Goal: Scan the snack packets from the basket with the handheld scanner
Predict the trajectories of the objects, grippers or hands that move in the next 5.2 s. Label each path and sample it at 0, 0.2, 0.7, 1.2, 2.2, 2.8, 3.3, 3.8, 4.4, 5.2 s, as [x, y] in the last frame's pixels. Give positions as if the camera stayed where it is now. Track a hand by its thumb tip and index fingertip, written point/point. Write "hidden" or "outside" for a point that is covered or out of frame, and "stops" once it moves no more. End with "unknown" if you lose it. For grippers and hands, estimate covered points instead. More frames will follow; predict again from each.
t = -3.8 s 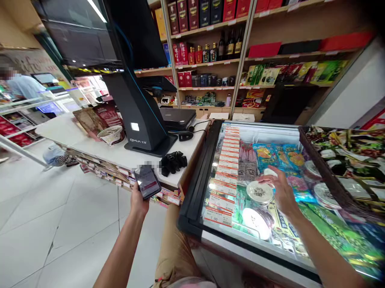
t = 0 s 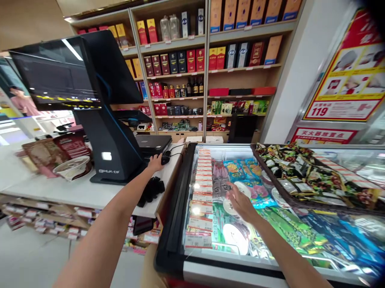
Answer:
black strap bundle: [152, 190] [152, 190] [152, 190] [142, 195] [79, 174] [90, 174] [89, 173] [103, 166] [144, 145] [148, 143]
black and yellow handheld scanner: [164, 159] [167, 159] [203, 183] [221, 210] [229, 210] [229, 207] [228, 205] [228, 204] [227, 208] [352, 198]
left hand: [166, 157]/[163, 154] [168, 159]/[166, 156] [201, 191]/[202, 181] [179, 195]/[179, 185] [79, 169]/[74, 167] [96, 166]/[93, 163] [95, 169]/[90, 169] [121, 172]/[111, 166] [158, 148]/[144, 143] [204, 180]/[204, 167]
right hand: [229, 192]/[225, 183] [228, 192]/[224, 182] [225, 195]/[229, 180] [223, 207]/[219, 204] [226, 206]/[224, 202] unknown

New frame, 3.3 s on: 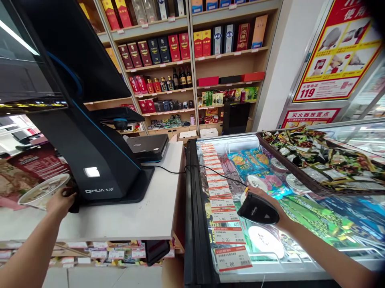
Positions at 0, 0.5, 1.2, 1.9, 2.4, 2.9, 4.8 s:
black strap bundle: [72, 196] [87, 189] [139, 150] [143, 146] stops
black and yellow handheld scanner: [257, 207] [257, 206] [256, 211] outside outside outside [279, 161]
brown wicker basket of snack packets: [319, 160] [319, 160] [319, 160] [319, 160] [319, 160] [383, 145] hidden
left hand: [78, 189]/[71, 190] [117, 190]/[100, 186] [156, 150]/[137, 147] [223, 182]/[219, 166] [274, 184]/[270, 189] [319, 183]/[323, 179] [293, 173]/[280, 169]
right hand: [249, 206]/[246, 199] [249, 205]/[246, 199] [250, 203]/[245, 201] outside outside outside unknown

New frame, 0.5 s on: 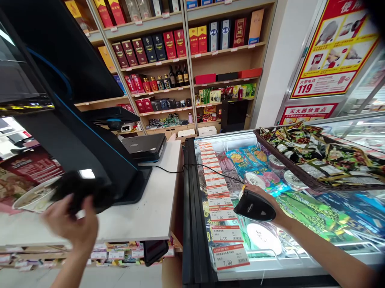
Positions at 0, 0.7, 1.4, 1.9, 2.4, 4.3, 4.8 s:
black strap bundle: [81, 192] [135, 150] [140, 147] stops
black and yellow handheld scanner: [254, 205] [254, 210] outside outside outside [276, 159] [237, 158]
brown wicker basket of snack packets: [319, 156] [319, 156] [319, 156] [319, 156] [379, 141] hidden [289, 149]
left hand: [112, 193]/[95, 188] [153, 150]/[134, 148] [220, 181]/[216, 166] [271, 183]/[267, 187] [316, 180]/[320, 176] [289, 172]/[276, 168] [235, 157]/[239, 164]
right hand: [246, 204]/[243, 198] [247, 202]/[243, 200] outside outside outside unknown

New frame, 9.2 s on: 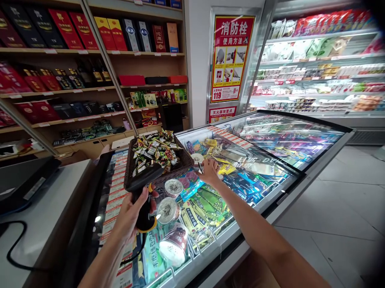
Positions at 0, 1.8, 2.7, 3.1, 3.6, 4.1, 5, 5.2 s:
black and yellow handheld scanner: [145, 200] [146, 192] [165, 176] [180, 180] [177, 179] [117, 169] [144, 175] [146, 173]
gold and black snack packet: hidden [173, 196] [206, 152] [200, 156] [211, 149] [228, 154] [226, 160] [226, 160]
gold and black snack packet: hidden hidden hidden hidden hidden hidden [189, 156] [192, 164]
left hand: [152, 187]/[153, 188] [167, 197]/[158, 193] [176, 186]/[170, 193] [189, 189]/[183, 196] [186, 186]/[180, 195] [135, 169]/[127, 177] [156, 178]/[148, 185] [162, 182]/[155, 181]
right hand: [197, 171]/[201, 165] [182, 181]/[182, 188] [200, 160]/[204, 154] [196, 164]/[200, 156] [207, 157]/[212, 153] [223, 156]/[232, 151] [196, 154]/[200, 157] [198, 158]/[201, 161]

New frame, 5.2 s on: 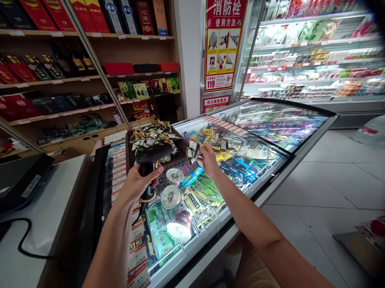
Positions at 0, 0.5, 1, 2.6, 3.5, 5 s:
black and yellow handheld scanner: [150, 162] [154, 160] [166, 161] [144, 164] [134, 162] [138, 159]
gold and black snack packet: [194, 150] [172, 163] [193, 151] [222, 141] stops
gold and black snack packet: hidden hidden hidden hidden [166, 141] [161, 156]
left hand: [167, 168]/[159, 169] [170, 169]/[163, 169] [177, 173]/[170, 174] [156, 167]/[153, 167] [145, 161]/[141, 164] [157, 162]/[148, 161]
right hand: [199, 145]/[200, 149] [183, 158]/[186, 160] [202, 145]/[205, 149] [213, 138]/[215, 135] [169, 144]/[172, 145] [174, 151]/[174, 155]

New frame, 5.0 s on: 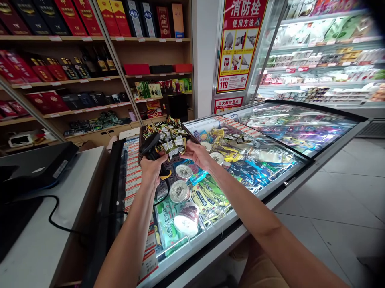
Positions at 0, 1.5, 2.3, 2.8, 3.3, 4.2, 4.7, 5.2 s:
black and yellow handheld scanner: [152, 150] [160, 149] [144, 148] [171, 157] [168, 155] [175, 151] [179, 152] hidden
gold and black snack packet: [174, 146] [231, 140] [226, 141] [226, 141] hidden hidden hidden hidden
gold and black snack packet: hidden hidden [174, 139] [198, 144] [200, 143] [203, 141] hidden hidden
left hand: [169, 154]/[160, 152] [171, 153]/[164, 155] [155, 149]/[151, 154] [179, 162]/[174, 164] [177, 159]/[173, 161] [185, 158]/[177, 160] [186, 160]/[179, 162] unknown
right hand: [187, 143]/[185, 149] [229, 139]/[230, 138] [178, 147]/[173, 142] [205, 148]/[201, 144] unknown

